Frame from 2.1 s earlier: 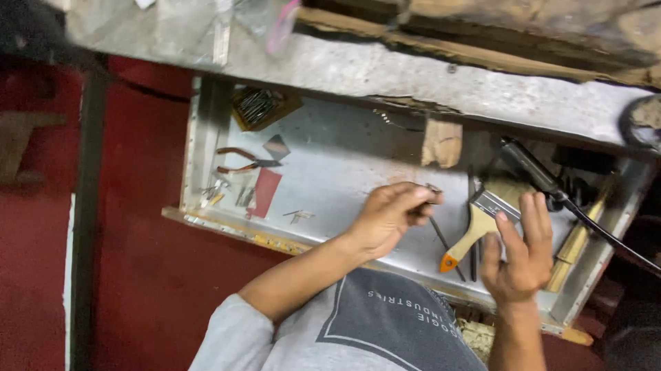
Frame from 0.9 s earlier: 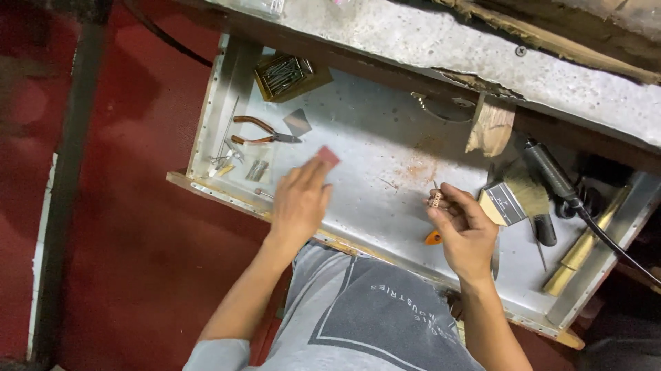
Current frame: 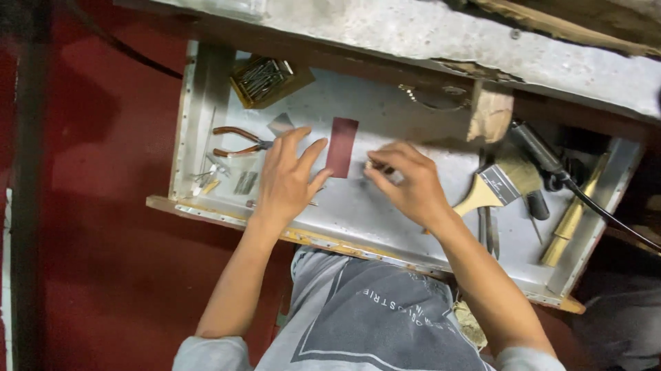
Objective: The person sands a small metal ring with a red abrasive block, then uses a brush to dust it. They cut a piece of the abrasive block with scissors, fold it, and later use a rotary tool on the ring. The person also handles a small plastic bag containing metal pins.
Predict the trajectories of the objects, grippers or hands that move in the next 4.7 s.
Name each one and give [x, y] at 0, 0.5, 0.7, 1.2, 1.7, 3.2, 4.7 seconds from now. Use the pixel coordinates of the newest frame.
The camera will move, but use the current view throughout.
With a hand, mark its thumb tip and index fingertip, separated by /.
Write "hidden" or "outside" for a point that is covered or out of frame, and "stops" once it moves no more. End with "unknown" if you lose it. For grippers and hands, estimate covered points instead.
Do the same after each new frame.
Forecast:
small metal ring: [378, 166] [336, 137] hidden hidden hidden hidden hidden
left hand: [329, 168]/[324, 141] [327, 167]/[327, 128] [330, 168]/[332, 122] [330, 174]/[331, 126] [331, 170]/[332, 121] stops
right hand: [367, 169]/[367, 153] [341, 148]/[338, 143] [340, 147]/[336, 143] [352, 136]/[348, 130] [349, 136]/[344, 130] [352, 138]/[347, 131] [344, 134]/[343, 133]

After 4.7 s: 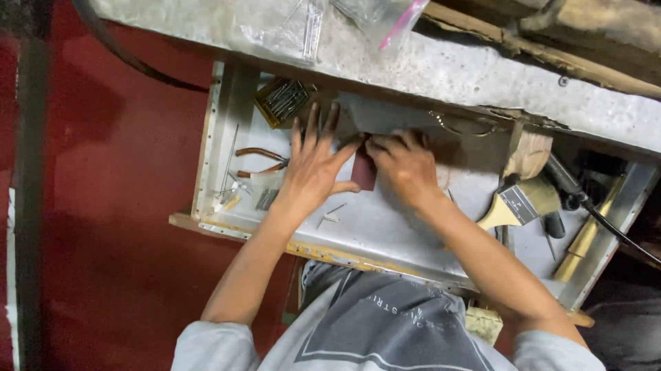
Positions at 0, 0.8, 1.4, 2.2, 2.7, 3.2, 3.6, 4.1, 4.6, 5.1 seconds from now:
small metal ring: hidden [371, 141] hidden hidden [372, 146] [390, 165] [406, 182] [429, 206] [531, 264] [564, 268]
left hand: [357, 190]/[363, 138] [358, 190]/[361, 141] [357, 191]/[361, 140] [356, 191]/[361, 141] [357, 192]/[364, 140] [356, 190]/[363, 140] [355, 191]/[363, 139] [420, 220]/[425, 177] [554, 284]/[560, 257] [583, 288]/[590, 253]
right hand: [373, 152]/[370, 151] [377, 157]/[372, 155] [369, 182]/[371, 186] [375, 154]/[368, 152] [374, 157]/[372, 156] [379, 160]/[375, 154] [374, 181]/[378, 184] [442, 209]/[431, 192] [530, 262]/[520, 245] [562, 264]/[558, 256]

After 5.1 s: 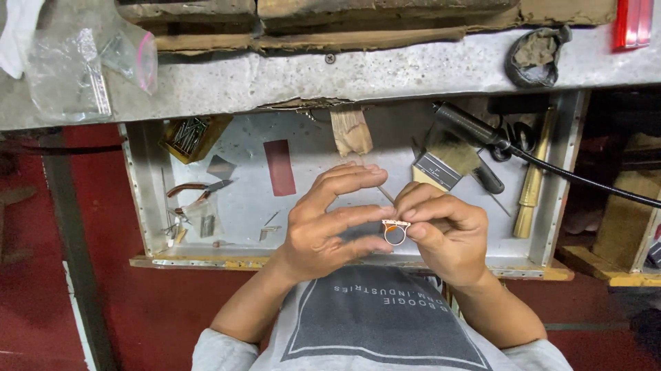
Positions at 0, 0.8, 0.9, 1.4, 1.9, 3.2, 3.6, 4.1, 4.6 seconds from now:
small metal ring: [395, 231] [387, 228] [387, 229] [378, 228] [380, 219] hidden hidden hidden hidden
red abrasive strip: [280, 167] [280, 167] [280, 167] [280, 167] [280, 167] [265, 172] stops
left hand: [396, 248]/[392, 212] [390, 245]/[382, 207] [390, 245]/[382, 209] [388, 241]/[385, 211] [383, 232]/[373, 206] [264, 196]/[251, 160] [268, 197]/[257, 157] stops
right hand: [409, 226]/[408, 218] [400, 227]/[400, 219] [398, 228]/[398, 219] [384, 228]/[378, 221] [396, 222]/[395, 210] [267, 175]/[260, 169] [274, 168]/[270, 167] [283, 166]/[287, 166] [274, 164]/[279, 164]

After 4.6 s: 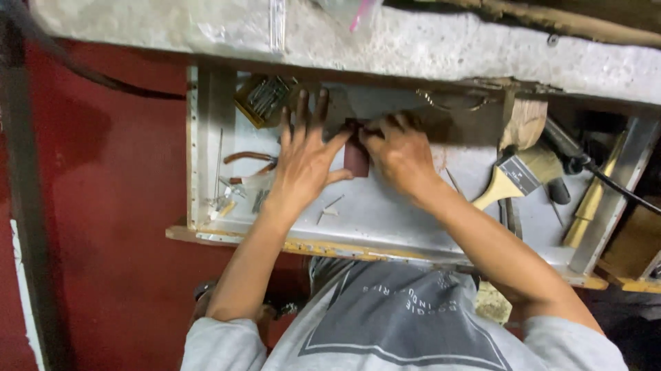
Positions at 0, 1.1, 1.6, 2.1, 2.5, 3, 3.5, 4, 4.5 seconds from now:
small metal ring: hidden [361, 143] hidden hidden hidden hidden [493, 213] [529, 219] [477, 183]
paintbrush with orange-tipped handle: [506, 182] [506, 182] [506, 182] [506, 182] [506, 182] [506, 182] [506, 182] [496, 183] [571, 214]
left hand: [350, 176]/[356, 127] [351, 175]/[354, 131] [350, 171]/[355, 125] [350, 176]/[357, 128] [350, 173]/[352, 133] [348, 178]/[349, 135] [512, 239]/[520, 194] [543, 231]/[551, 206] [482, 189]/[491, 172]
right hand: [365, 141]/[367, 142] [363, 160]/[364, 160] [359, 169]/[358, 171] [364, 165]/[367, 172] [361, 146]/[360, 146] [364, 142]/[366, 144] [522, 217]/[500, 189] [524, 198]/[518, 173] [566, 198]/[587, 188]

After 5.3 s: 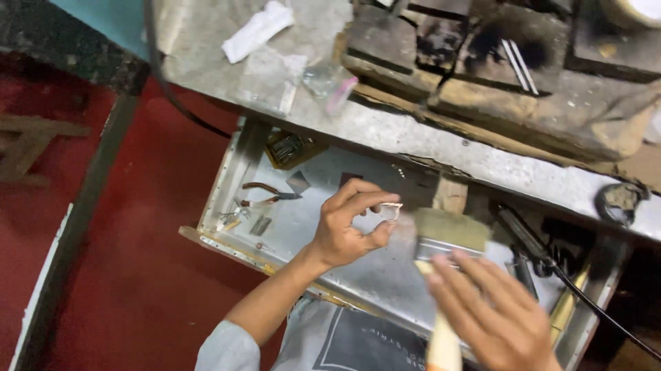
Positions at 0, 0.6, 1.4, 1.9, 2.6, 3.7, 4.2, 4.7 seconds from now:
small metal ring: [389, 211] [452, 198] stops
red abrasive strip: [349, 180] [349, 180] [349, 180] [349, 180] [349, 180] [347, 200] [390, 227] [437, 251]
paintbrush with orange-tipped handle: [447, 278] [493, 312] [496, 290] [485, 287] [513, 289] [481, 293] [448, 262] [478, 280]
small plastic bag with pink zipper: [329, 85] [329, 85] [329, 85] [329, 85] [251, 139] [288, 145] stops
clear plastic bag of metal pins: [272, 79] [272, 79] [272, 79] [286, 79] [240, 144] hidden hidden hidden
left hand: [391, 219]/[394, 199] [453, 219]/[443, 180] [264, 67]/[219, 29] [296, 63]/[301, 63] [245, 132]/[249, 132] [337, 192]/[338, 187] [391, 238]/[393, 226] [420, 267]/[412, 271]
right hand: [433, 299]/[427, 280] [481, 309]/[488, 296] [479, 287]/[488, 272] [469, 284]/[474, 270] [498, 282]/[508, 274] [475, 287]/[479, 278] [438, 256]/[452, 251] [478, 280]/[487, 271]

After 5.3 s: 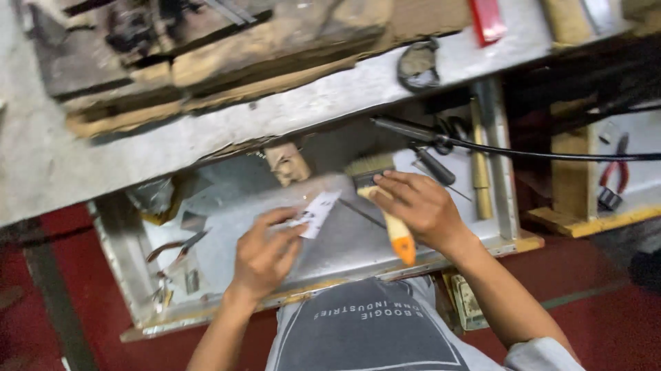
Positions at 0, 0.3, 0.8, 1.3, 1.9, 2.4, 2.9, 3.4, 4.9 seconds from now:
red abrasive strip: [318, 212] [302, 206] [301, 206] [314, 202] [333, 200] stops
black-handled scissors: [450, 132] [450, 132] [448, 132] [455, 174] [350, 240] [349, 239] [355, 240] [353, 241] [345, 240]
left hand: [300, 236]/[304, 229] [285, 217]/[272, 191] [280, 221]/[277, 203] [301, 216]/[297, 212] [312, 217]/[307, 214] [312, 216]/[306, 214] [310, 217]/[305, 214] [308, 217]/[304, 214] [304, 214]/[305, 211]
right hand: [380, 198]/[373, 196] [432, 186]/[416, 184] [451, 145]/[474, 144] [448, 198]/[456, 167] [332, 267]/[325, 218] [327, 266]/[324, 231] [338, 264]/[331, 226] [332, 266]/[324, 227] [325, 264]/[327, 240]

